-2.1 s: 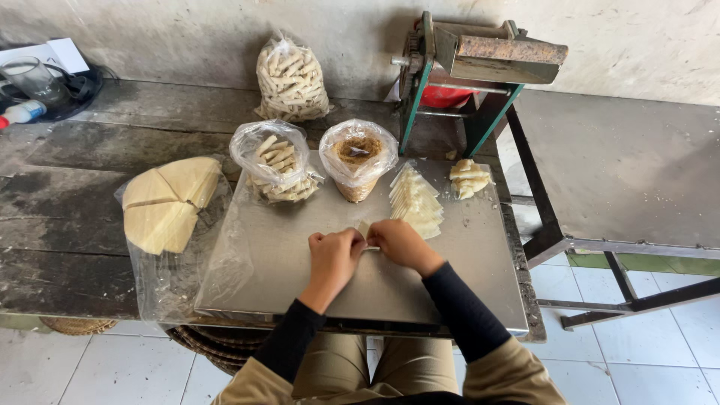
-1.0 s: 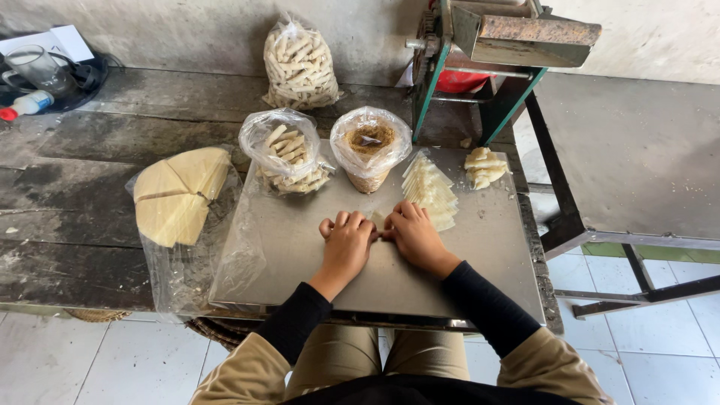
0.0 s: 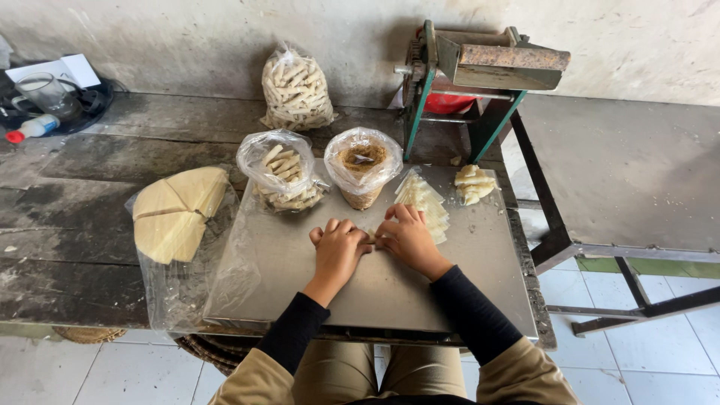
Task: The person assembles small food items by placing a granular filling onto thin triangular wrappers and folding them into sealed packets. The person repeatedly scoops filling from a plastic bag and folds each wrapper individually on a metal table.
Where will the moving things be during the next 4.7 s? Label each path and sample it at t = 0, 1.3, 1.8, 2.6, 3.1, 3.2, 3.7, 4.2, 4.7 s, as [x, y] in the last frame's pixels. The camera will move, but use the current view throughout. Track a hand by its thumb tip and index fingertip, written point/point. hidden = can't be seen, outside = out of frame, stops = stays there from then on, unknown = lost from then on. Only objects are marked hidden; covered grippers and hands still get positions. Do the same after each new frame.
thin triangular wrapper: [370, 239] [274, 151] hidden hidden hidden hidden hidden hidden hidden
thin triangular wrapper: hidden hidden [409, 227] [420, 224] [426, 222] [428, 220] [418, 209] [360, 246] [359, 253]
left hand: [369, 249]/[365, 243] [310, 161]/[300, 151] [399, 233]/[394, 231] [405, 235]/[406, 220] [426, 237]/[418, 212] [425, 226]/[419, 210] [378, 224]/[383, 221] [345, 248]/[333, 232] [345, 251]/[340, 243]
right hand: [381, 243]/[382, 236] [401, 251]/[406, 236] [402, 247]/[410, 232] [420, 216]/[420, 215] [425, 205]/[424, 206] [427, 203]/[425, 204] [445, 183]/[444, 184] [396, 208]/[397, 205] [363, 154]/[364, 154]

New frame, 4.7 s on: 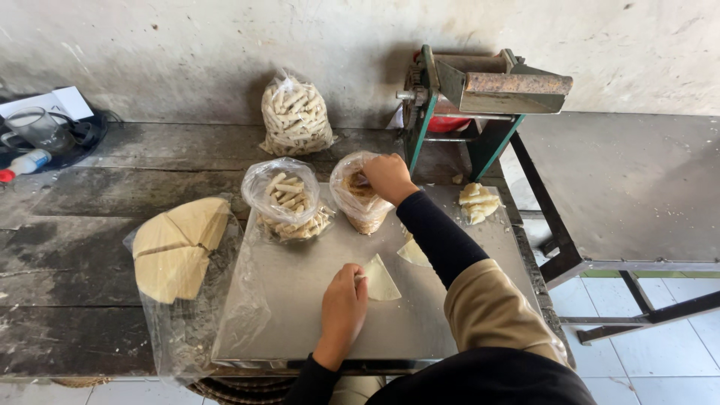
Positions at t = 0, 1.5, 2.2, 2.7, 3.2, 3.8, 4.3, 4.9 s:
small metal spoon: [362, 182] [404, 206] [378, 288] [388, 285] [389, 260] [368, 182] stops
left hand: [365, 280]/[359, 272] [363, 299]/[358, 296] [362, 297]/[359, 291] [364, 296]/[360, 290] [362, 294]/[363, 286] [373, 295]/[369, 288] [375, 300]/[373, 296] [370, 299]/[373, 294]
right hand: [374, 176]/[375, 176] [409, 208]/[403, 205] [393, 292]/[385, 287] [405, 292]/[396, 281] [400, 259]/[391, 260] [396, 267]/[402, 255] [400, 289]/[403, 283] [385, 299]/[379, 287]

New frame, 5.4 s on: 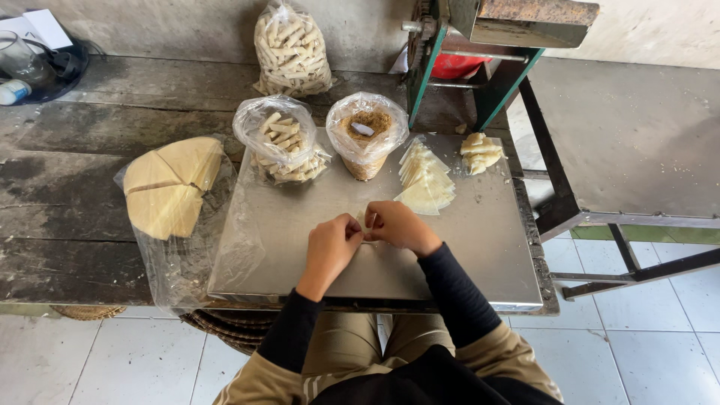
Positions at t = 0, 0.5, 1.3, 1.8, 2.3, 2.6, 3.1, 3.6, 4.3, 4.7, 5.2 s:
thin triangular wrapper: [364, 228] [363, 226] [366, 229] [365, 225] [366, 216] [366, 211] [314, 122] hidden hidden hidden hidden
thin triangular wrapper: hidden hidden hidden hidden hidden hidden [424, 193] [375, 224] stops
left hand: [361, 232]/[357, 230] [361, 236]/[358, 237] [361, 230]/[355, 230] [360, 223]/[355, 224] [358, 209]/[347, 203] [362, 196]/[354, 190] [312, 130]/[298, 132] [363, 218]/[350, 210] [362, 225]/[351, 221] stops
right hand: [366, 235]/[373, 227] [371, 237]/[371, 233] [370, 230]/[374, 224] [371, 223]/[374, 218] [372, 207]/[378, 202] [381, 183]/[386, 180] [411, 203]/[412, 200] [379, 177]/[379, 178] [368, 125]/[364, 119] [353, 114]/[356, 115] [368, 125]/[359, 126]

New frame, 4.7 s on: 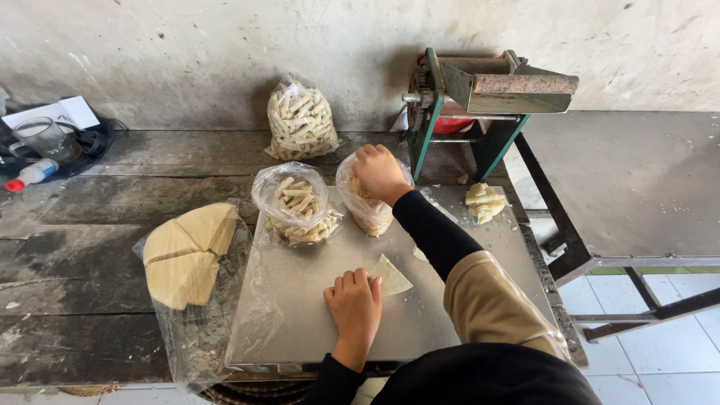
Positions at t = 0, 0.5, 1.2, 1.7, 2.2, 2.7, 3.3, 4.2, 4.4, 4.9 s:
small metal spoon: [366, 183] [369, 185] [397, 269] [386, 285] [388, 286] [403, 262] [380, 180] stops
left hand: [378, 280]/[367, 281] [379, 279]/[371, 280] [382, 291]/[373, 286] [377, 291]/[372, 283] [377, 290]/[373, 283] [379, 291]/[375, 282] [386, 293]/[383, 283] [389, 297]/[383, 286] [381, 292]/[382, 286] [390, 296]/[387, 294]
right hand: [363, 173]/[366, 174] [377, 182]/[368, 183] [404, 269]/[399, 268] [403, 286]/[397, 285] [402, 287]/[403, 289] [411, 260]/[406, 263] [397, 254]/[396, 246] [395, 289]/[390, 279] [394, 293]/[387, 281] [394, 286]/[391, 283]

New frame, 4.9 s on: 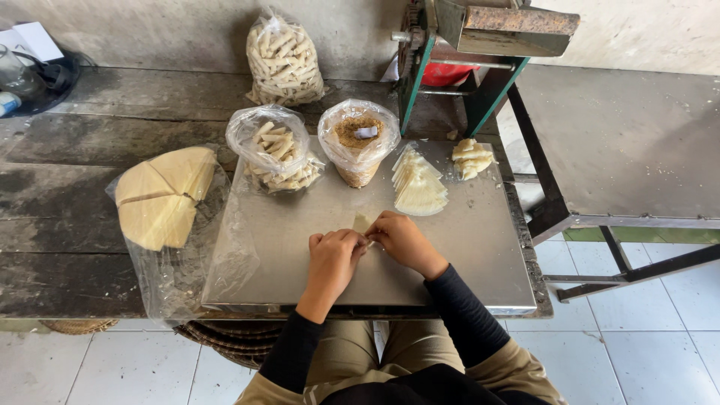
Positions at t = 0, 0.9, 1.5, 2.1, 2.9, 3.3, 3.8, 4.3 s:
left hand: [366, 247]/[362, 244] [360, 237]/[357, 237] [365, 249]/[359, 245] [361, 234]/[355, 233] stops

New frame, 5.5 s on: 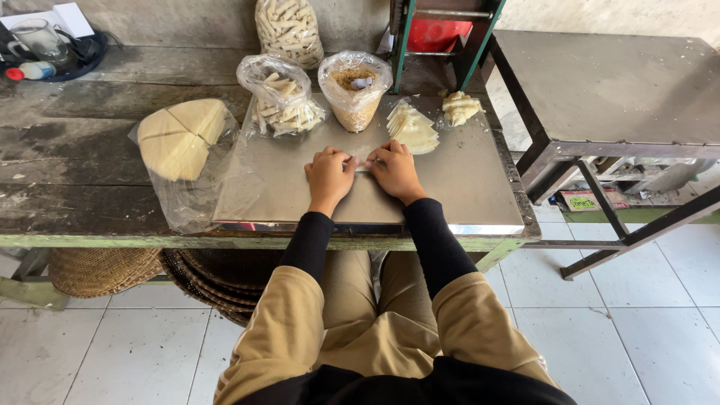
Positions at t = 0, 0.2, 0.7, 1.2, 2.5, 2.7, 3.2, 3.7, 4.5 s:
thin triangular wrapper: hidden hidden hidden hidden hidden hidden [403, 142] [402, 131] [411, 123]
left hand: [357, 160]/[351, 162] [359, 168]/[354, 167] [357, 164]/[351, 165] [354, 167]/[358, 165] [345, 129]/[339, 124] [285, 77]/[279, 81] [384, 156]/[391, 144] [394, 137]/[396, 133] [390, 139]/[392, 139]
right hand: [367, 167]/[370, 162] [366, 167]/[370, 162] [373, 167]/[367, 162] [384, 167]/[368, 161] [385, 168]/[372, 146] [386, 167]/[374, 149] [402, 157]/[403, 143] [401, 141]/[403, 137] [424, 95]/[423, 93]

